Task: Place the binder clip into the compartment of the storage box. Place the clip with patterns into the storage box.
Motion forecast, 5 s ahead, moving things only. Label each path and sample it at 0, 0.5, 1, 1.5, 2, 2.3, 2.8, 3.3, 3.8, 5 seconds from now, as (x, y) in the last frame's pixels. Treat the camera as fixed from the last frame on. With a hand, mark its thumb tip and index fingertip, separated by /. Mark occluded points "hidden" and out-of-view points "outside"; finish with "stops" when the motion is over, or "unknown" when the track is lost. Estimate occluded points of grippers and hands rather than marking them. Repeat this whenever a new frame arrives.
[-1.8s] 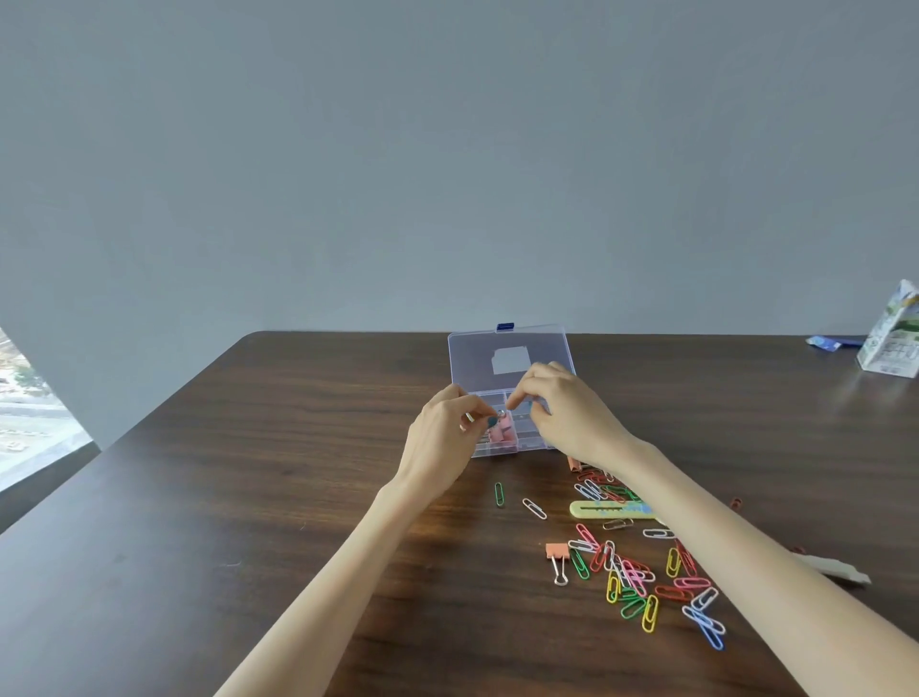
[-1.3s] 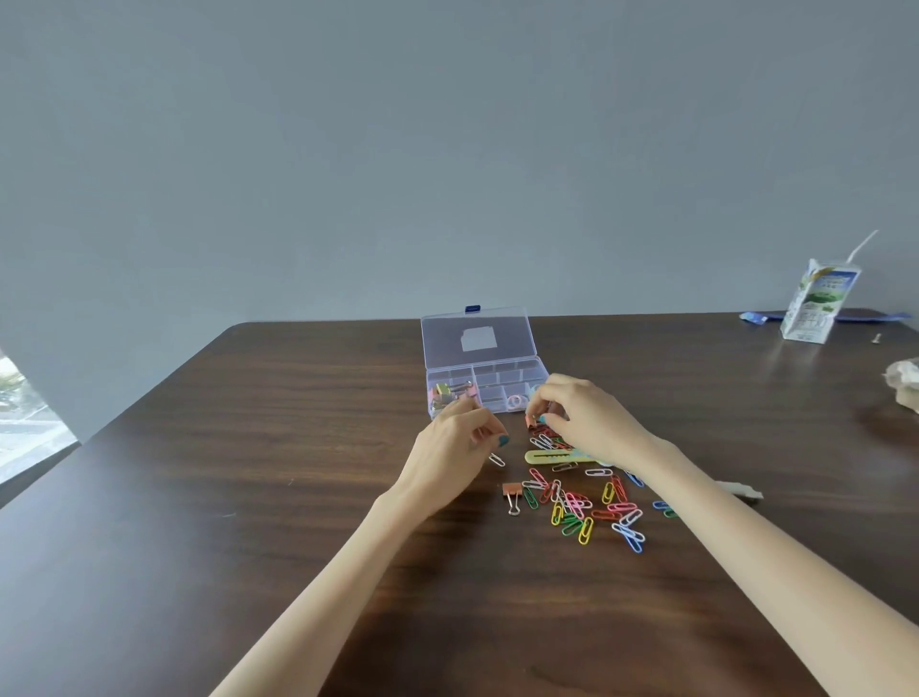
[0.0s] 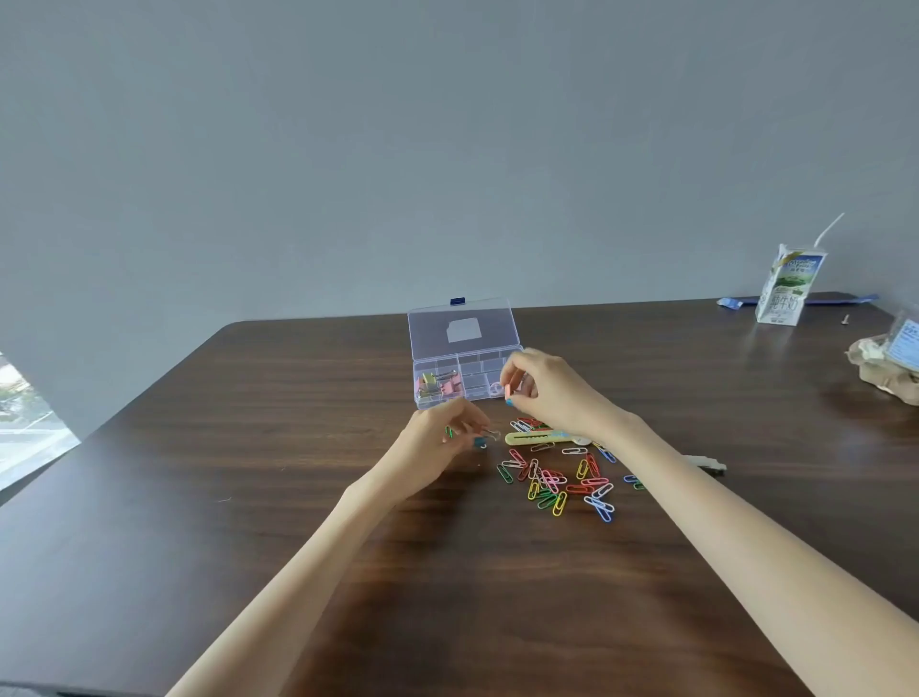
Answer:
orange binder clip: (481, 434) (477, 386) (467, 374) (470, 371) (466, 375) (464, 382) stops
orange binder clip: (508, 389) (506, 365) (483, 374) (481, 370) (480, 377) (478, 380) stops
long whitish clip: (699, 464) (699, 464) (699, 464) (699, 464) (699, 464) (699, 464) (699, 464) (699, 464) (699, 464) (615, 433)
left hand: (467, 439)/(482, 428) (468, 393)/(477, 383) (455, 377)/(468, 374) (457, 373)/(465, 365) (454, 374)/(467, 371) (452, 374)/(466, 373) (467, 379)/(477, 378) (529, 420)/(538, 419) (546, 427)/(555, 431) (526, 435)/(533, 426)
right hand: (511, 396)/(507, 389) (512, 363)/(502, 362) (487, 371)/(485, 366) (485, 366)/(482, 362) (484, 372)/(478, 368) (483, 374)/(477, 371) (501, 374)/(497, 375) (569, 401)/(565, 402) (653, 425)/(650, 432) (626, 425)/(617, 427)

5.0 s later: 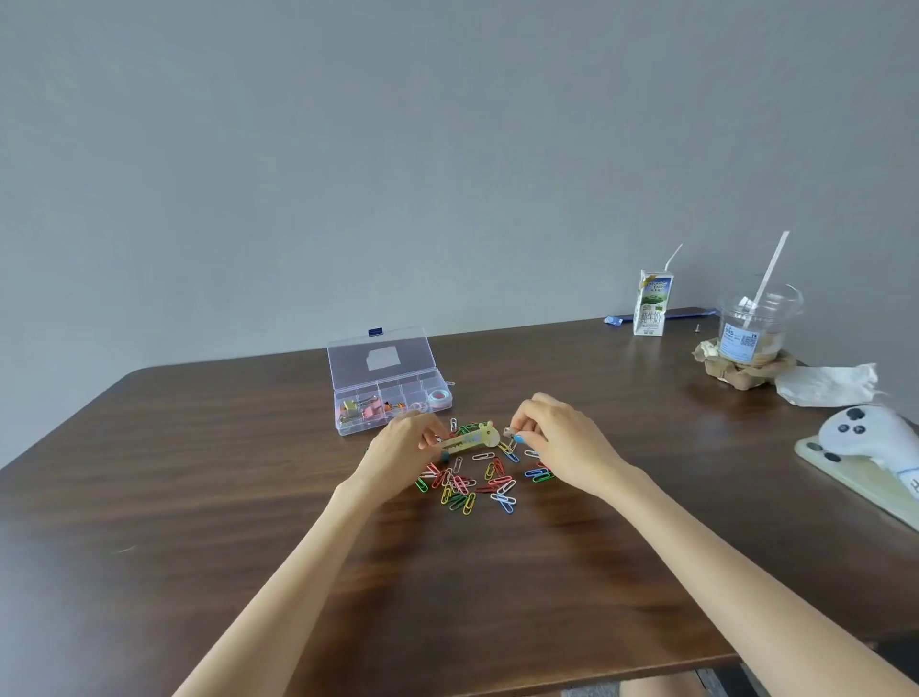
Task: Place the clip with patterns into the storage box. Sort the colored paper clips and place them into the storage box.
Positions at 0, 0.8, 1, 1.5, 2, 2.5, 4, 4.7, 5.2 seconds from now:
long yellow patterned clip: (470, 440) (379, 405) (355, 383) (316, 376) (334, 376) (405, 368) (408, 382) stops
long whitish clip: (513, 434) (413, 392) (385, 369) (353, 378) hidden hidden hidden hidden hidden
left hand: (439, 447)/(446, 438) (347, 408)/(361, 404) (321, 398)/(335, 390) (293, 386)/(304, 381) (310, 385)/(321, 378) (383, 369)/(389, 369) (416, 402)/(417, 401) (398, 456)/(394, 432) (434, 465)/(432, 417)
right hand: (522, 426)/(515, 430) (424, 387)/(411, 382) (394, 367)/(380, 355) (357, 372)/(363, 367) (362, 380)/(360, 365) (427, 353)/(422, 355) (447, 400)/(445, 406) (461, 449)/(469, 413) (510, 437)/(477, 414)

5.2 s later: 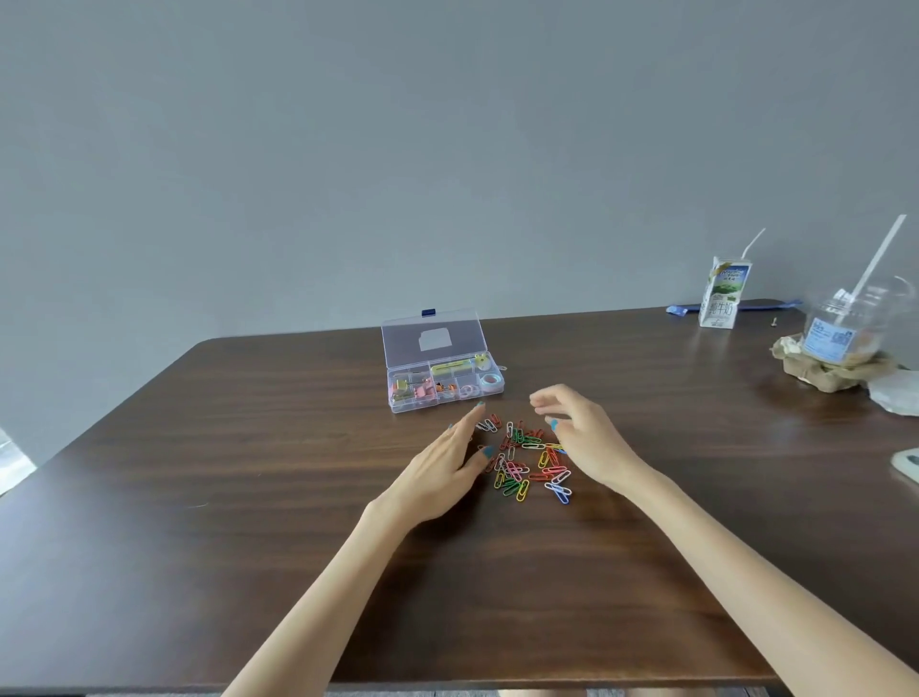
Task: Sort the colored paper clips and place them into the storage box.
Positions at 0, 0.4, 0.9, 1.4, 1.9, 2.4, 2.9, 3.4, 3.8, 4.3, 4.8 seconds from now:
small bunch of colored paper clips: hidden hidden hidden hidden hidden (527, 455) (526, 450) (507, 425) (482, 376) (469, 354) (466, 359)
pile of colored paper clips: (526, 463) (540, 462) (552, 459) (549, 461) (540, 457) (526, 458) stops
left hand: (488, 450)/(486, 401) (525, 455)/(517, 416) (527, 471)/(526, 427) (534, 491)/(517, 430) (531, 477)/(509, 417) (514, 461)/(526, 448) (503, 452)/(516, 449) (490, 434)/(498, 431) (463, 374)/(468, 371) (457, 352)/(462, 348) (457, 359)/(460, 355)
right hand: (566, 426)/(533, 401) (588, 437)/(563, 432) (636, 447)/(602, 443) (626, 464)/(598, 454) (554, 499)/(571, 432) (541, 455)/(539, 448) (546, 451)/(540, 450) (525, 418)/(518, 421) (501, 371)/(495, 371) (481, 349)/(477, 351) (477, 360)/(472, 360)

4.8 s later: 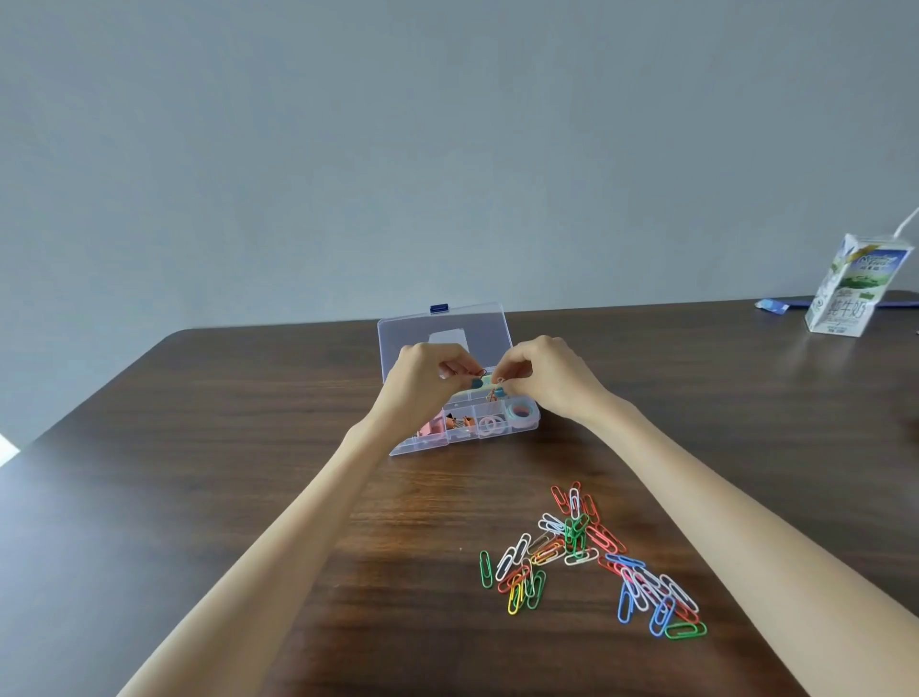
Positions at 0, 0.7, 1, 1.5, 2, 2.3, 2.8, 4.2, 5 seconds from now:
small bunch of colored paper clips: (487, 378) (496, 388) (487, 400) (487, 400) (487, 400) (487, 400) (487, 400) hidden hidden
left hand: (475, 381)/(479, 376) (482, 390)/(491, 386) (486, 387)/(490, 381) (491, 415)/(497, 409) (512, 505)/(532, 493) (496, 530)/(509, 521) (515, 558)/(502, 536) (561, 555)/(558, 524) (543, 537)/(547, 540)
right hand: (502, 381)/(495, 379) (512, 386)/(509, 383) (514, 383)/(510, 382) (528, 406)/(526, 406) (581, 501)/(554, 498) (640, 520)/(584, 523) (674, 624)/(648, 579) (604, 552)/(604, 546) (602, 541)/(598, 531)

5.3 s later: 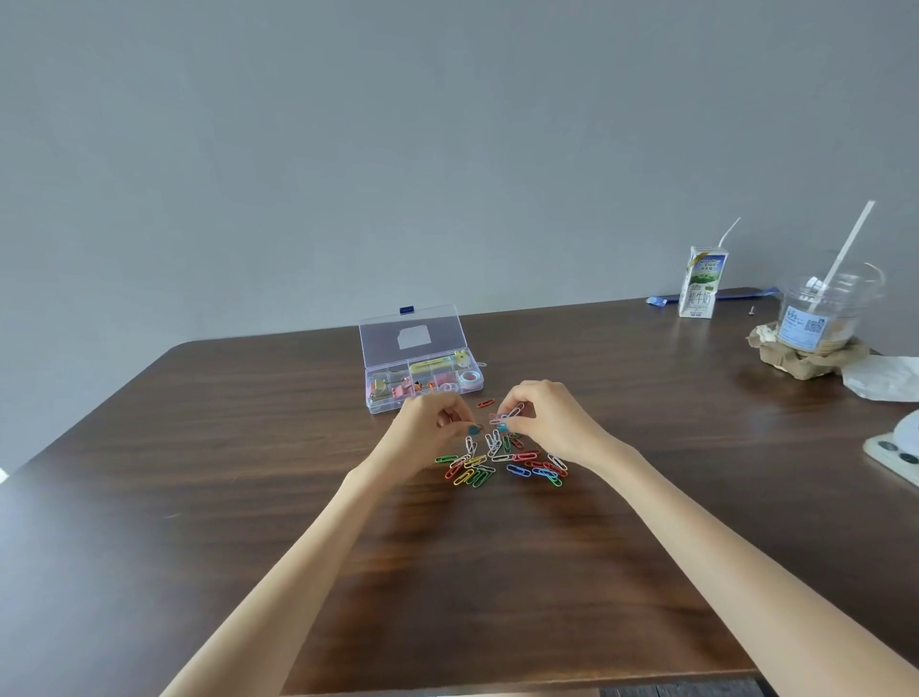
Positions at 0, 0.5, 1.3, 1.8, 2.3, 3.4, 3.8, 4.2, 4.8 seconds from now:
small bunch of colored paper clips: (495, 418) (458, 362) (444, 365) (444, 375) (444, 375) (444, 375) (444, 375) (444, 375) hidden
left hand: (469, 428)/(471, 427) (434, 376)/(435, 375) (432, 362)/(431, 365) (434, 361)/(437, 364) (459, 393)/(469, 393) (475, 451)/(506, 447) (469, 484)/(480, 430) (486, 479)/(492, 435) (478, 455)/(482, 445)
right hand: (501, 418)/(500, 419) (469, 364)/(465, 362) (454, 362)/(451, 360) (459, 356)/(456, 356) (493, 399)/(482, 399) (549, 454)/(532, 440) (558, 467)/(550, 448) (519, 484)/(511, 439) (513, 461)/(512, 459)

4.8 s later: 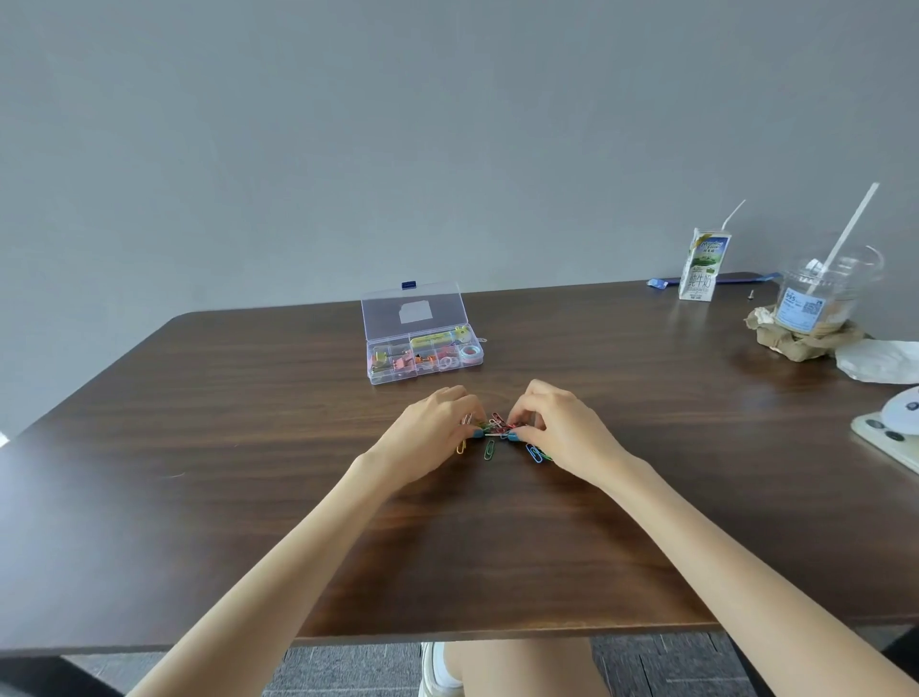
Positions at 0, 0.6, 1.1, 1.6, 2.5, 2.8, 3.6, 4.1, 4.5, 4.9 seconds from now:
small bunch of colored paper clips: (495, 428) (490, 417) (468, 380) (448, 338) (441, 341) (445, 347) stops
left hand: (477, 425)/(481, 415) (462, 414)/(472, 409) (446, 385)/(452, 377) (424, 337)/(429, 330) (426, 337)/(429, 335) (428, 337)/(434, 338) (418, 336)/(427, 334) (436, 382)/(444, 378) (445, 404)/(455, 403) (465, 444)/(449, 428)
right hand: (511, 431)/(510, 430) (511, 421)/(509, 420) (488, 379)/(484, 379) (467, 338)/(462, 338) (456, 335)/(451, 332) (461, 330)/(454, 332) (472, 331)/(460, 332) (477, 372)/(471, 376) (500, 419)/(483, 428) (521, 450)/(523, 434)

